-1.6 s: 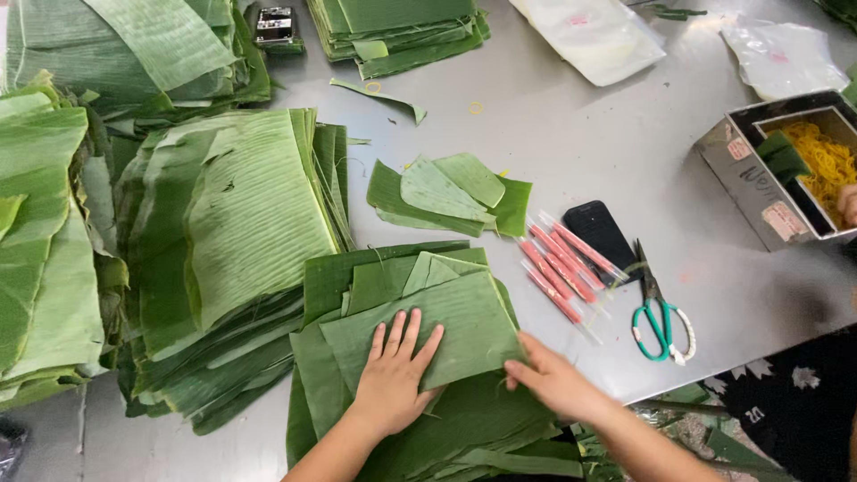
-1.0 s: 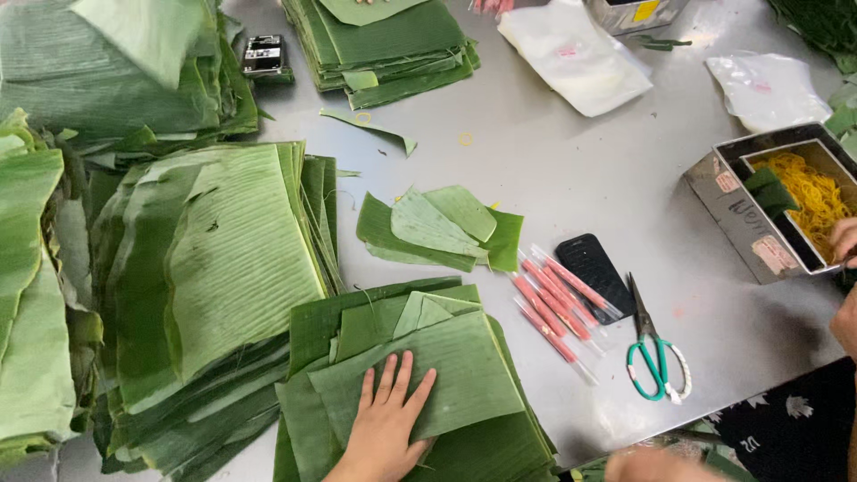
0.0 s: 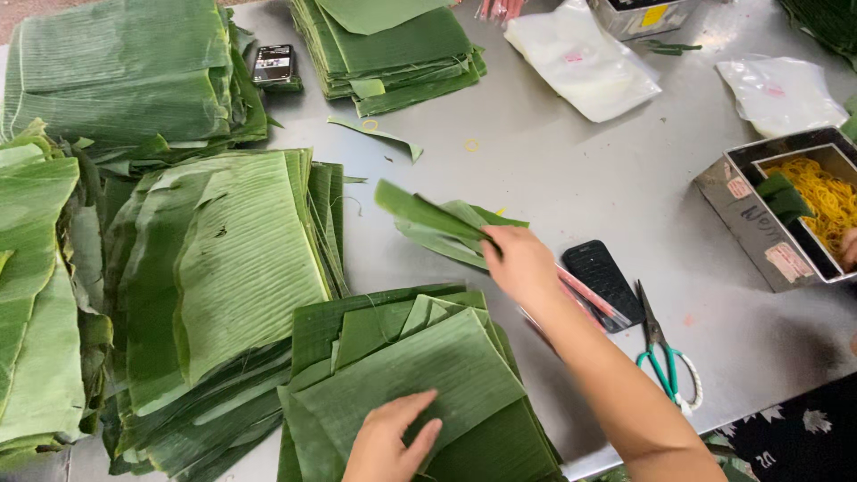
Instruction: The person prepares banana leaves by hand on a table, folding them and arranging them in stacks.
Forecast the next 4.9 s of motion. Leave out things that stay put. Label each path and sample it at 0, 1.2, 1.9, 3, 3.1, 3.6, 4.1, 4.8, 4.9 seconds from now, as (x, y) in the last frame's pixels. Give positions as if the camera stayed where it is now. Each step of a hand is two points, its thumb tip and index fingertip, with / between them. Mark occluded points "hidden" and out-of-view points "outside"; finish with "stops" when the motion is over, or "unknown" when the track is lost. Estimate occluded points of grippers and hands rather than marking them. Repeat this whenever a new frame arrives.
rectangular banana leaf sheet: (412, 388) (427, 377) (417, 377) (420, 371) (419, 375) (418, 386) (409, 374) stops
bunch of banana leaf scraps: (431, 217) (382, 428) (401, 423) hidden hidden hidden hidden hidden hidden
left hand: (436, 428)/(429, 389) (349, 434)/(357, 403) (390, 448)/(398, 420) (399, 416)/(386, 391) (402, 425)/(394, 394) (382, 433)/(380, 416) (376, 416)/(375, 402) (364, 412)/(363, 395) (362, 413)/(365, 398)
right hand: (484, 248)/(484, 234) (511, 352)/(513, 338) (455, 371)/(452, 351) (437, 414)/(438, 396) (433, 426)/(427, 408) (451, 397)/(445, 384) (439, 384)/(430, 357) stops

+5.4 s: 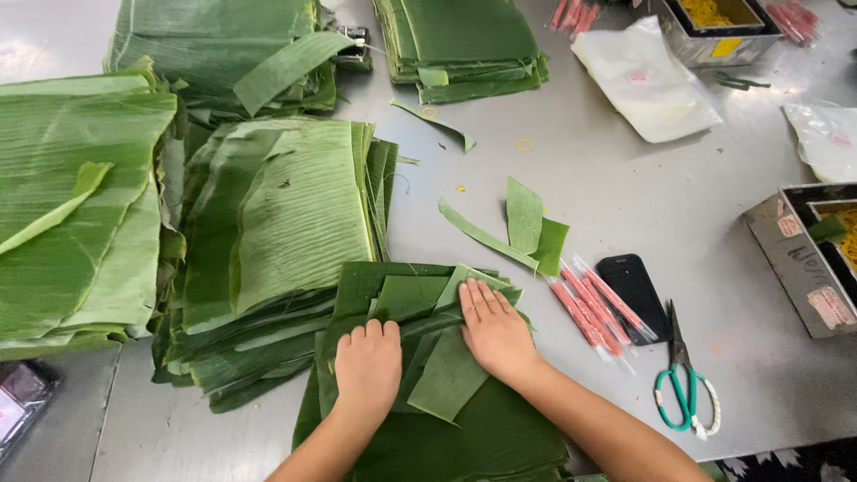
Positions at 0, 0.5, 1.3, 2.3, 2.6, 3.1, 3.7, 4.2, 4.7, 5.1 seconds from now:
rectangular banana leaf sheet: (426, 321) (459, 337) (693, 246) hidden hidden hidden hidden hidden hidden hidden
pale banana leaf sheet: (449, 375) (449, 375) (484, 329) (438, 324) (431, 342) (424, 381) (412, 376) (422, 374) (448, 373) (443, 375)
small pale banana leaf piece: (524, 216) (524, 216) (524, 216) (524, 216) (524, 216) (500, 244) (413, 355) (431, 354) hidden hidden
narrow banana leaf strip: (485, 237) (485, 237) (485, 237) (485, 237) (485, 237) (484, 203) (437, 394) hidden hidden hidden
pink wrapped meat stick: hidden hidden hidden hidden hidden hidden (565, 292) (455, 380) hidden hidden
left hand: (386, 348)/(388, 338) (440, 371)/(427, 324) (476, 412)/(473, 348) (386, 379)/(402, 347) (436, 406)/(442, 354) (438, 415)/(431, 397) (421, 417)/(425, 384) (433, 415)/(444, 392) (436, 412)/(443, 387) (413, 399)/(415, 382)
right hand: (471, 323)/(465, 287) (488, 345)/(496, 288) (687, 277)/(700, 261) (509, 365)/(492, 325) (511, 299)/(498, 279) (530, 277)/(522, 262) (573, 318)/(582, 306) (483, 394)/(477, 371) (466, 404)/(459, 388) (470, 385)/(464, 367)

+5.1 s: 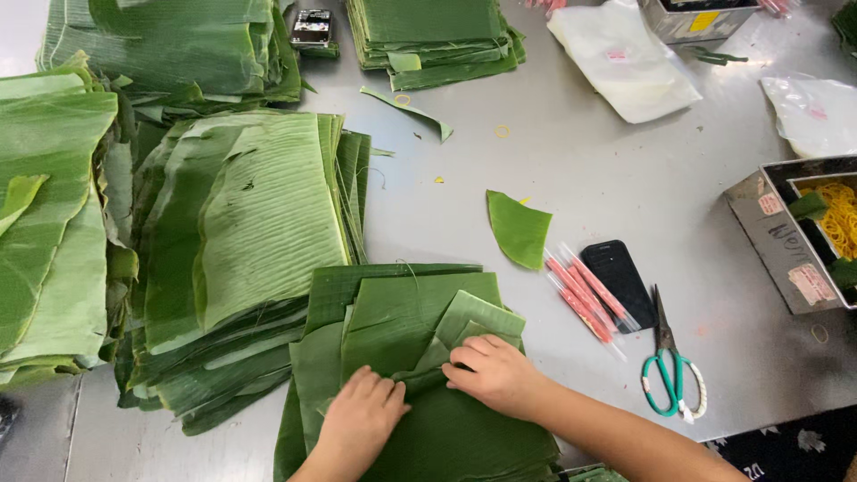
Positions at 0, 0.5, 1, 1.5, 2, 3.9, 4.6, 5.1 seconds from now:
pale banana leaf sheet: (426, 378) (422, 367) (413, 363) (417, 350) (426, 320) (830, 250) hidden hidden
large banana leaf sheet: (408, 341) (408, 341) (408, 341) (408, 341) (408, 341) (443, 369) (449, 378) (437, 361)
left hand: (396, 402)/(398, 385) (386, 399)/(393, 374) (384, 385)/(381, 370) (374, 375)/(371, 360) (380, 355)/(378, 325) (486, 470)/(501, 427) outside/(462, 448) (398, 442)/(397, 427)
right hand: (455, 385)/(447, 368) (445, 368)/(437, 334) (444, 368)/(437, 338) (467, 357)/(450, 328) (478, 315)/(465, 274) (792, 237)/(835, 216) (552, 463)/(502, 408) (540, 419)/(516, 380)

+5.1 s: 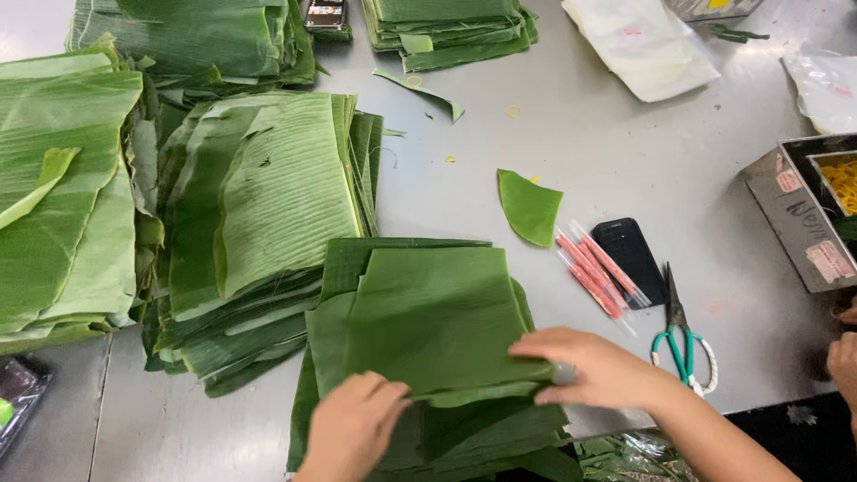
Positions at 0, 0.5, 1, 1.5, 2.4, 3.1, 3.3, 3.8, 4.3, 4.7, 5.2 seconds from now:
large banana leaf sheet: (439, 328) (421, 315) (445, 187) (452, 178) (460, 185) (404, 347) (401, 348) stops
torn banana leaf sheet: hidden hidden hidden hidden hidden (466, 230) (693, 159) (403, 344) (422, 345) (447, 355) (438, 336)
olive banana leaf piece: hidden (461, 413) (427, 274) (452, 407) (451, 399) (513, 404) stops
left hand: (402, 408)/(401, 394) (345, 364)/(345, 355) (374, 276)/(367, 273) (451, 393)/(437, 373) (475, 436)/(464, 352) (472, 364)/(453, 309) (470, 356)/(448, 305) (456, 405)/(456, 339) (454, 384)/(445, 325) (464, 404)/(459, 329) (438, 399)/(450, 378)
right hand: (539, 389)/(517, 352) (496, 329)/(473, 288) (539, 171)/(529, 158) (544, 152)/(514, 146) (613, 163)/(570, 153) (556, 285)/(546, 272) (753, 276)/(737, 249) (499, 345)/(491, 343) (558, 338)/(550, 338) (730, 322)/(716, 321) (514, 325)/(512, 280)

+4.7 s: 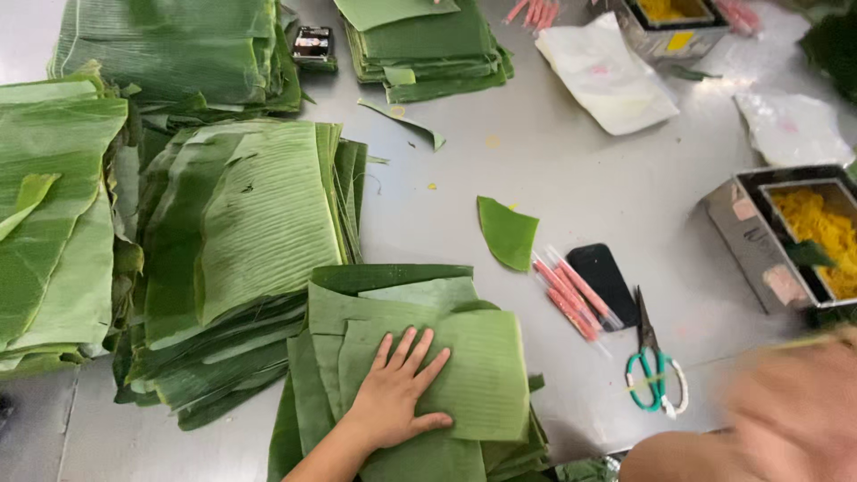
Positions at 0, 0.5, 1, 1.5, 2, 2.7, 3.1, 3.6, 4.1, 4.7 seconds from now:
large banana leaf sheet: (382, 361) (382, 361) (382, 361) (382, 361) (382, 361) (382, 361) (382, 361) (382, 361) (382, 361) (405, 365)
torn banana leaf sheet: (435, 375) (427, 355) (502, 257) (417, 342) (417, 343) (411, 339) (413, 345) (441, 348) (439, 351) hidden
bright green banana leaf scrap: (506, 233) (506, 233) (506, 233) (506, 233) (506, 233) (425, 360) (431, 372) (424, 393) hidden hidden
left hand: (452, 424)/(447, 348) (425, 419)/(437, 398) (429, 381)/(417, 341) (397, 368)/(402, 337) (386, 399)/(394, 376) (383, 399)/(400, 376) (385, 410)/(396, 387) (407, 405)/(403, 397) (387, 407)/(388, 393) (380, 398)/(372, 384)
right hand: (700, 340)/(688, 339) (501, 344)/(498, 300) (558, 296)/(558, 289) (525, 330)/(529, 316) (531, 282)/(540, 263) (520, 345)/(524, 331) (542, 334)/(545, 319) (447, 392)/(438, 382) (454, 385)/(443, 370) (448, 358)/(438, 333)

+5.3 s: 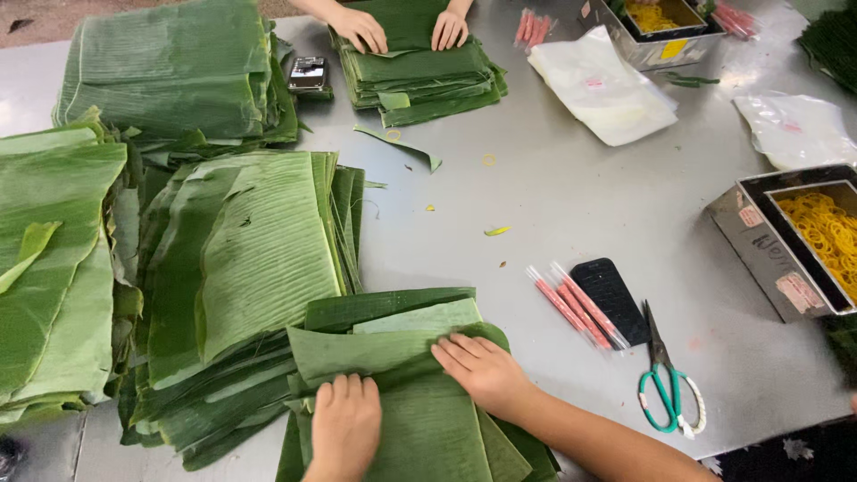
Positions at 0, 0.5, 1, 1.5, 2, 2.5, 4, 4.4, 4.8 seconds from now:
large banana leaf sheet: (408, 368) (437, 341) (463, 339) (523, 325) (844, 265) (841, 270) hidden hidden hidden
grey-green banana leaf sheet: hidden (387, 393) (387, 393) (387, 393) (393, 384) (388, 395) (368, 396) (507, 281) (395, 360)
left hand: (364, 403)/(365, 388) (406, 374)/(394, 320) (448, 366)/(432, 320) (455, 395)/(451, 347) (417, 401)/(429, 361) (432, 398)/(432, 372) (433, 428)/(431, 381) (438, 420)/(410, 361) (402, 390)/(394, 347)
right hand: (456, 369)/(438, 343) (488, 329)/(477, 296) (496, 329)/(487, 300) (547, 329)/(546, 299) (828, 257)/outside (825, 231)/outside (449, 332)/(448, 322) (620, 268)/(614, 262) (456, 453)/(445, 430)

